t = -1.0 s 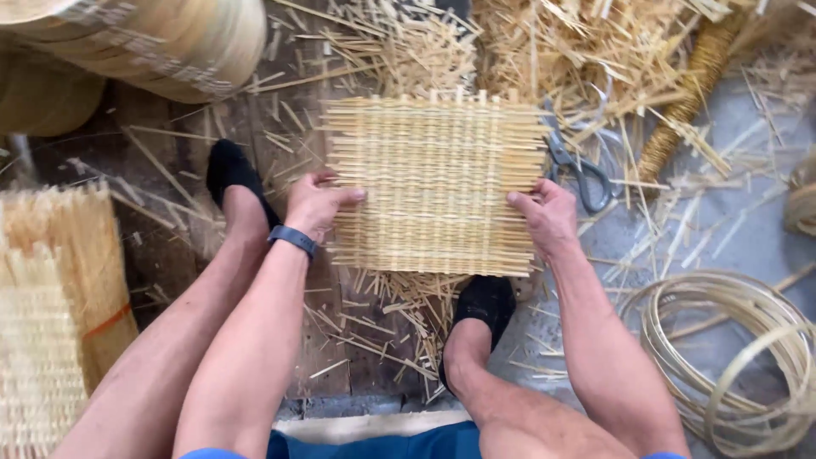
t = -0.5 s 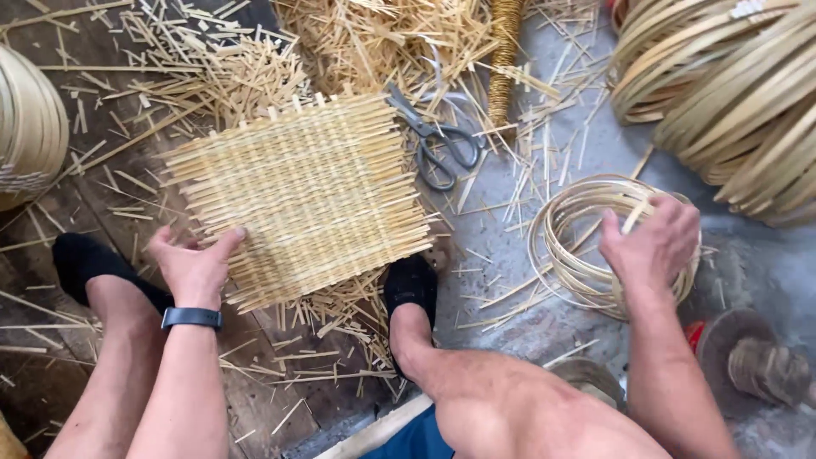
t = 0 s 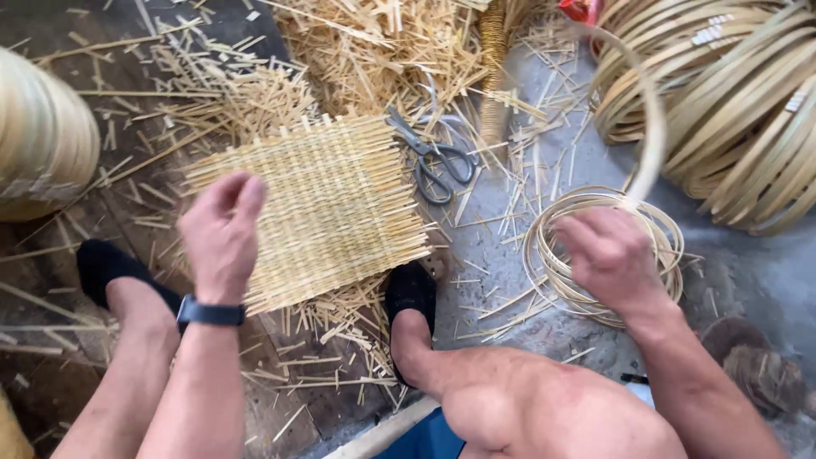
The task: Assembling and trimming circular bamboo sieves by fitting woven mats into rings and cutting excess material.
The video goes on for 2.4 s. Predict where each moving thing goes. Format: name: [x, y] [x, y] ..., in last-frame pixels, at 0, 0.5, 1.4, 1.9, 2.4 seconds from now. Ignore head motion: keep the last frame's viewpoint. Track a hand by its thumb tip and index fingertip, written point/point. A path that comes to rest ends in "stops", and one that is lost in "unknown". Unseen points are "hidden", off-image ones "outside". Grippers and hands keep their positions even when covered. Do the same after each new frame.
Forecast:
thin bamboo ring: [599, 125] [246, 161] [143, 173] [234, 364] [141, 208]
left hand: [249, 185]/[244, 178] [129, 189]/[171, 196] [45, 190]/[84, 197] [157, 170]/[243, 243] [65, 228]/[136, 237]
right hand: [566, 237]/[562, 227] [420, 123]/[427, 74] [281, 257]/[268, 224] [210, 251]/[210, 227] [341, 105]/[319, 137]

